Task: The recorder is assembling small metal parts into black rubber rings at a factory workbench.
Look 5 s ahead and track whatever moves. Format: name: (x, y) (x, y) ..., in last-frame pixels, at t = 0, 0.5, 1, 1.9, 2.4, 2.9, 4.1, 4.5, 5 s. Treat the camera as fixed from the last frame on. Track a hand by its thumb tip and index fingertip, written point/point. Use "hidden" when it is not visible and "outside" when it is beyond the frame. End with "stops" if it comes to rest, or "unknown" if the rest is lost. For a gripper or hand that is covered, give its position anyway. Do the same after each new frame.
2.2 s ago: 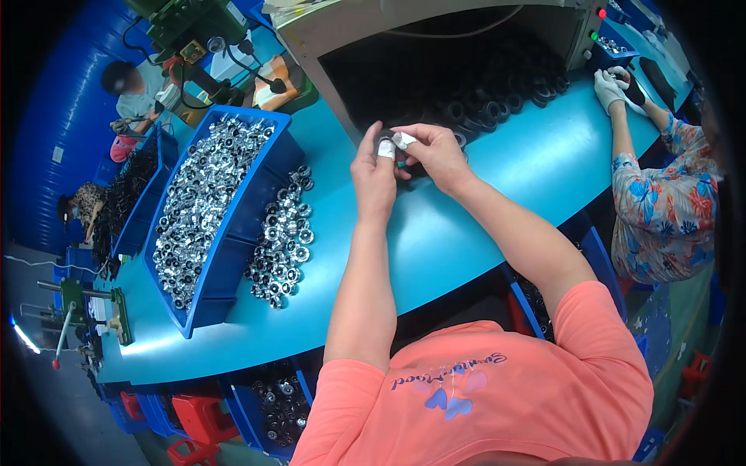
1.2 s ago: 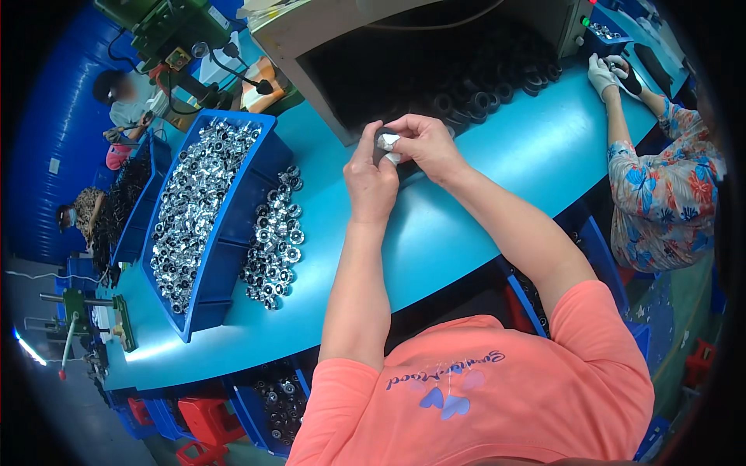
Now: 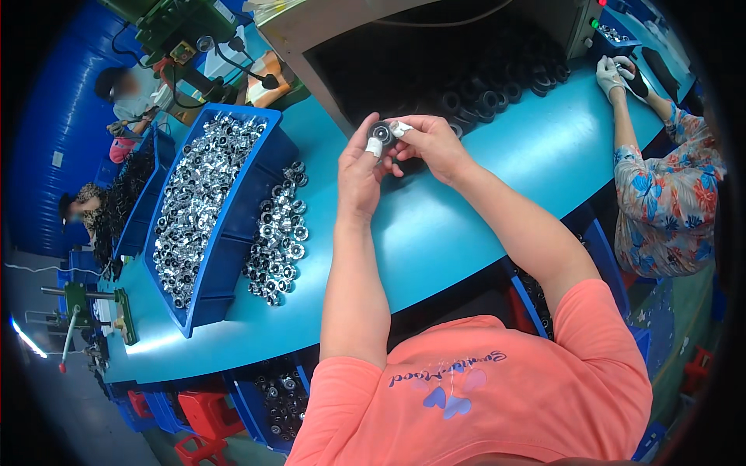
black rubber ring with metal insert: (381, 133) (377, 136) (387, 139) (385, 141) (385, 142) (387, 139) (282, 249) hidden hidden
left hand: (379, 140)/(381, 118) (394, 146)/(378, 123) (386, 152)/(383, 124) (386, 155)/(384, 124) (387, 154)/(384, 126) (396, 151)/(386, 123) (287, 240)/(283, 231) (262, 409)/(265, 411) (284, 316)/(275, 307)
right hand: (395, 128)/(382, 126) (390, 133)/(380, 129) (390, 144)/(387, 134) (387, 142)/(387, 137) (388, 142)/(386, 138) (388, 138)/(386, 136) (442, 86)/(434, 90) (403, 126)/(402, 119) (362, 94)/(357, 84)

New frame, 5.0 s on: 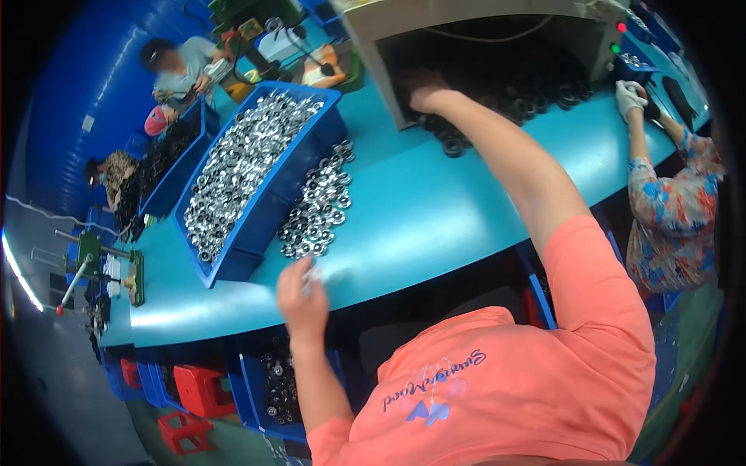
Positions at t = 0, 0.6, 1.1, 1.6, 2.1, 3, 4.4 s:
black rubber ring: hidden hidden (427, 70) (386, 141) (371, 172) (355, 172) (353, 173)
left hand: (311, 278)/(304, 268) (389, 194)/(394, 187) (385, 191)/(391, 182) (387, 170)/(375, 143) (385, 182)/(371, 155) (334, 173)/(361, 158) (332, 173)/(354, 154)
right hand: (406, 91)/(403, 83) (394, 88)/(396, 78) (418, 77)/(418, 66) (392, 134)/(387, 136) (384, 160)/(374, 163) (384, 158)/(372, 147) (383, 170)/(375, 152)

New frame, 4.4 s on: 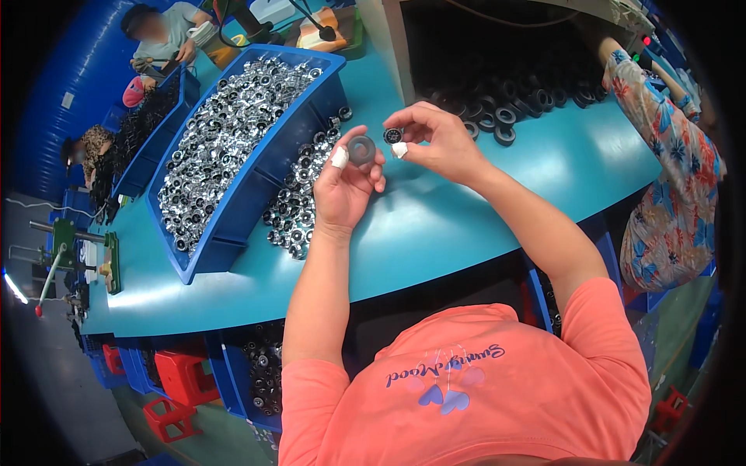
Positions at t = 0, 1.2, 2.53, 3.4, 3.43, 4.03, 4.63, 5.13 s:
black rubber ring: (361, 150) (375, 154) (378, 154) (365, 161) stops
small silver metal insert: (393, 136) (390, 150) (380, 157) (369, 162) stops
left hand: (338, 149)/(363, 129) (381, 160)/(380, 135) (386, 158)/(383, 136) (369, 157)/(370, 146) stops
right hand: (399, 150)/(391, 128) (401, 159)/(393, 141) (392, 158)/(383, 146) (380, 161)/(375, 161) (380, 162)/(375, 161) (380, 160)/(371, 158) stops

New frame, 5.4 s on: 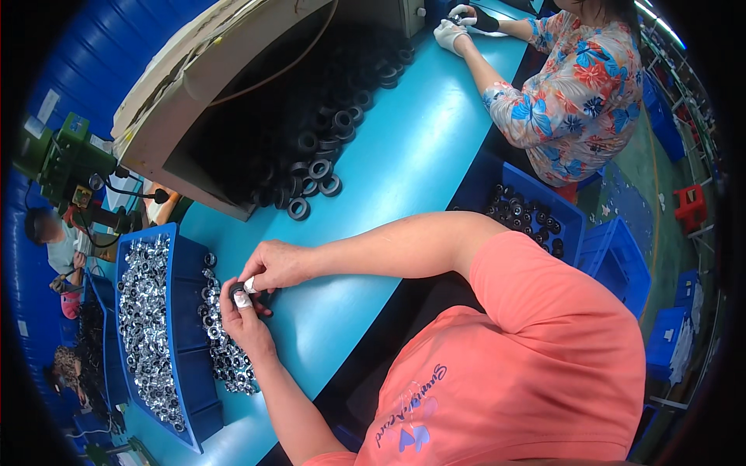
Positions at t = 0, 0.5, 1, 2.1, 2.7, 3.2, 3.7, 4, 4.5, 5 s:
left hand: (239, 292)/(236, 279) (236, 294)/(235, 282) (240, 292)/(233, 277) (240, 290)/(237, 279) (240, 290)/(237, 278) (241, 289)/(237, 277) (241, 290)/(236, 277) (241, 289)/(236, 277) (241, 290)/(237, 279) (260, 285)/(235, 268)
right hand: (249, 292)/(242, 290) (252, 298)/(244, 296) (249, 289)/(243, 288) (252, 286)/(247, 287) (250, 286)/(246, 288) (249, 284)/(246, 286) (247, 284)/(247, 287) (248, 285)/(246, 287) (250, 287)/(248, 288) (247, 275)/(249, 279)

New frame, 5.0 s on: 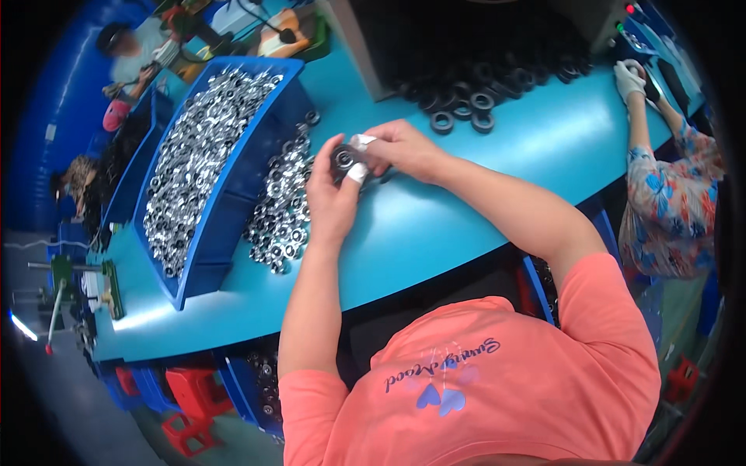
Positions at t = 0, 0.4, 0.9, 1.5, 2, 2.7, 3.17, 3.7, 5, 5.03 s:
black rubber ring: (344, 160) (349, 160) (342, 158) (339, 155) (239, 372) hidden hidden hidden hidden hidden
black rubber ring: hidden hidden hidden hidden hidden hidden hidden (386, 22) (332, 149) (333, 148)
left hand: (360, 168)/(341, 139) (360, 169)/(342, 138) (339, 162)/(341, 143) (360, 166)/(337, 138) (242, 368)/(217, 365) (397, 168)/(400, 152) (398, 173)/(402, 161) (396, 166)/(400, 154) (357, 154)/(322, 138) (357, 153)/(322, 138)
right hand: (355, 151)/(351, 157) (355, 160)/(348, 153) (357, 158)/(343, 150) (354, 142)/(343, 144) (359, 146)/(348, 147) (391, 57)/(385, 50) (359, 25)/(362, 9) (378, 28)/(387, 17) (324, 139)/(310, 125) (324, 139)/(311, 126)

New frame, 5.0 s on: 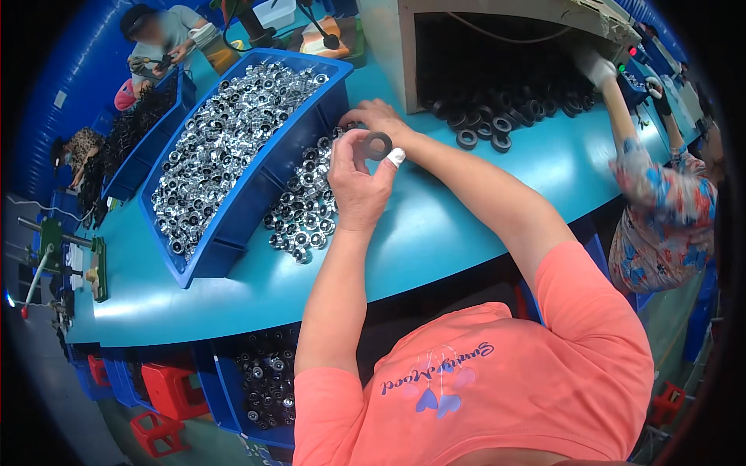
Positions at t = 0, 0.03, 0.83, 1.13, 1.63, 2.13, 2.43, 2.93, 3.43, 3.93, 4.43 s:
black rubber ring: (377, 146) (377, 145) (365, 148) (368, 147) (375, 149) (380, 151) (382, 149) (370, 150) (365, 157) (375, 156) (367, 159)
small silver metal insert: hidden hidden (396, 137) (394, 141) (391, 145) (391, 146) (393, 149) (375, 153) (372, 159) (380, 158) (373, 160)
left hand: (398, 154)/(370, 134) (398, 153)/(369, 134) (340, 144)/(373, 130) (345, 144)/(374, 132) (361, 146)/(379, 133) (373, 149)/(381, 134) (379, 149)/(383, 134) (376, 152)/(376, 141) (369, 154)/(370, 143) (378, 160)/(377, 141) (369, 157)/(370, 143)
right hand: (356, 141)/(345, 126) (357, 142)/(345, 127) (399, 146)/(393, 130) (396, 153)/(392, 133) (396, 159)/(394, 136) (398, 159)/(394, 138) (399, 158)/(394, 141) (391, 150)/(382, 136) (382, 163)/(374, 158) (388, 153)/(381, 156) (385, 157)/(379, 160)

